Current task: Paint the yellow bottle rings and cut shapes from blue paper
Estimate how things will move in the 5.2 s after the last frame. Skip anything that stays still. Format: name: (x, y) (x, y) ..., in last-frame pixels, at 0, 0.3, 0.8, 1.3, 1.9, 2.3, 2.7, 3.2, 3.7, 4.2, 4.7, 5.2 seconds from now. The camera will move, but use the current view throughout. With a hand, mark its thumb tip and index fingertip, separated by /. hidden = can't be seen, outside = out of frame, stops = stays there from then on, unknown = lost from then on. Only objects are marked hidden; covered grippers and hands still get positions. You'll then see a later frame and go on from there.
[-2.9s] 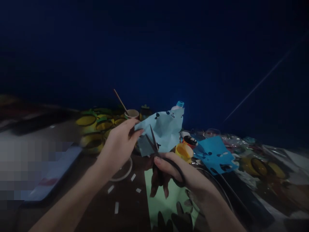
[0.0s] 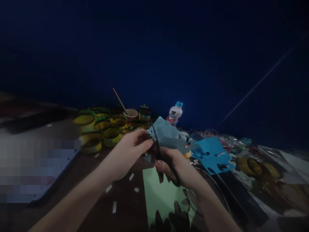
light blue paper sheet: (168, 135) (169, 134) (164, 136) (164, 137) (161, 138) (161, 138) (161, 139) (158, 144) (155, 148) (153, 150) (154, 151) (155, 155)
black-handled scissors: (160, 150) (160, 150) (161, 151) (161, 151) (160, 151) (160, 151) (161, 151) (161, 152) (161, 153) (160, 154) (167, 152) (169, 151)
left hand: (155, 139)/(156, 143) (154, 138)/(156, 143) (154, 138)/(156, 141) (154, 139)/(158, 139) (152, 138)/(152, 142) (152, 137)/(151, 142) (153, 138)/(155, 141) (152, 138)/(151, 144) (151, 139)/(151, 144) (149, 141)/(150, 145) (129, 147)/(130, 149) (122, 164)/(124, 165)
right hand: (150, 165)/(151, 163) (151, 164)/(152, 164) (153, 165)/(159, 167) (153, 168)/(158, 168) (154, 168)/(158, 168) (154, 167)/(159, 168) (153, 169)/(159, 169) (153, 169)/(158, 168) (153, 170)/(160, 170) (152, 167)/(160, 171) (160, 161)/(164, 168) (163, 160)/(166, 166)

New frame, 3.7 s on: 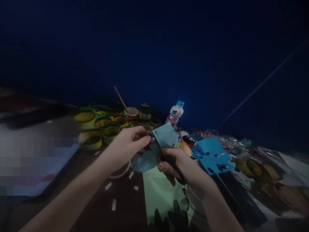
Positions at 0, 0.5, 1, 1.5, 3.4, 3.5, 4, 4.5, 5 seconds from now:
light blue paper sheet: (155, 146) (154, 148) (154, 149) (155, 154) (163, 181) (165, 182) (165, 162) (141, 131) (137, 122)
black-handled scissors: (162, 151) (161, 153) (168, 151) (170, 150) (171, 148) (172, 148) (179, 141) (173, 151) (165, 158)
small light blue paper cutout: hidden hidden (130, 141) hidden (125, 170) stops
left hand: (153, 137)/(152, 142) (150, 139)/(150, 143) (129, 145)/(130, 147) (122, 162)/(123, 163) (165, 196)/(167, 175) (163, 211)/(165, 179) (158, 165)/(161, 164) (134, 125)/(134, 120) (132, 120)/(133, 113)
right hand: (154, 168)/(161, 168) (153, 166)/(161, 169) (160, 160)/(165, 167) (163, 159)/(166, 164) (164, 156)/(167, 162) (165, 156)/(168, 162) (170, 146)/(172, 153) (167, 161)/(174, 168) (162, 169)/(169, 175)

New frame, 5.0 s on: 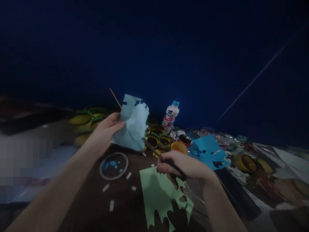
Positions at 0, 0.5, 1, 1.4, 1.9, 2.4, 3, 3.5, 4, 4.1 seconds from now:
light blue paper sheet: (132, 124) (144, 123) (148, 123) (151, 121) (153, 124) (151, 124) (151, 124) (150, 125) stops
black-handled scissors: (160, 157) (162, 142) (164, 139) (163, 139) (165, 138) (163, 138) (163, 138) (160, 140) (159, 144) (159, 145)
left hand: (127, 121)/(128, 115) (135, 124)/(136, 117) (138, 127)/(138, 118) (143, 132)/(142, 121) (143, 134)/(143, 122) (141, 132)/(140, 123) (142, 138)/(140, 118) (139, 132)/(134, 111) (137, 131)/(140, 118) (137, 133)/(140, 117)
right hand: (157, 168)/(164, 174) (158, 147)/(156, 156) (160, 143)/(160, 153) (157, 143)/(157, 152) (160, 141)/(161, 150) (158, 140)/(161, 151) (157, 142)/(161, 155) (156, 146)/(155, 155) (154, 150)/(157, 160) (153, 151)/(156, 161)

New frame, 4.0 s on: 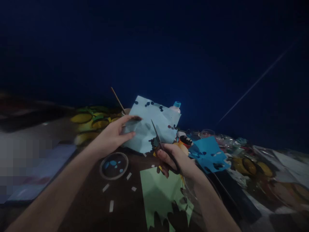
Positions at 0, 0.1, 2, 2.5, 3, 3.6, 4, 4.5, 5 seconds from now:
light blue paper sheet: (152, 126) (151, 126) (148, 156) (151, 164) (161, 136) (144, 123) (152, 130) (154, 136) (155, 132)
black-handled scissors: (161, 145) (161, 146) hidden hidden (158, 154) (156, 159) (155, 158) (157, 157) (158, 154)
left hand: (139, 131)/(142, 118) (140, 133)/(142, 117) (131, 152)/(144, 147) (132, 156)/(148, 156) (132, 118)/(138, 115) (130, 121)/(132, 115) (137, 128)/(139, 120) (140, 132)/(142, 124) (143, 133)/(144, 118)

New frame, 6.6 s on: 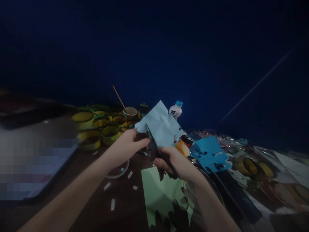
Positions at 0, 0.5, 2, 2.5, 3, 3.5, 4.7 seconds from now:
light blue paper sheet: (161, 126) (160, 127) (163, 136) (162, 137) (162, 137) (165, 138) (164, 141)
left hand: (150, 140)/(147, 149) (152, 138)/(150, 143) (151, 139)/(154, 135) (150, 139)/(154, 134) (149, 140)/(154, 136) (150, 140)/(151, 140) (148, 137)/(149, 136)

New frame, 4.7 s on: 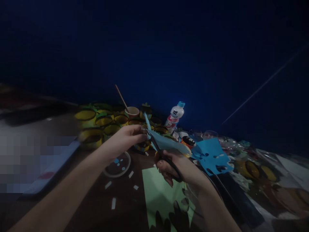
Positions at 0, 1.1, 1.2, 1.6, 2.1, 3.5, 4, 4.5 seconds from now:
light blue paper sheet: (167, 142) (186, 158) (188, 159) (189, 162) stops
black-handled scissors: (160, 153) (199, 167) (202, 170) (212, 202) (175, 182) (189, 187) stops
small light blue paper cutout: (149, 136) (163, 155) (165, 156) (152, 167) (138, 181) (135, 176) hidden hidden
left hand: (150, 137)/(151, 136) (166, 154)/(166, 156) (167, 154)/(168, 156) (153, 175)/(153, 179) (137, 179)/(136, 180) (140, 176)/(136, 177) (113, 155)/(113, 159) (108, 154)/(110, 155)
right hand: (154, 162)/(156, 167) (189, 162)/(178, 163) (190, 166)/(180, 166) (191, 201)/(186, 191) (175, 190)/(169, 171) (143, 179)/(139, 178) (142, 178)/(140, 178) (143, 173)/(139, 175)

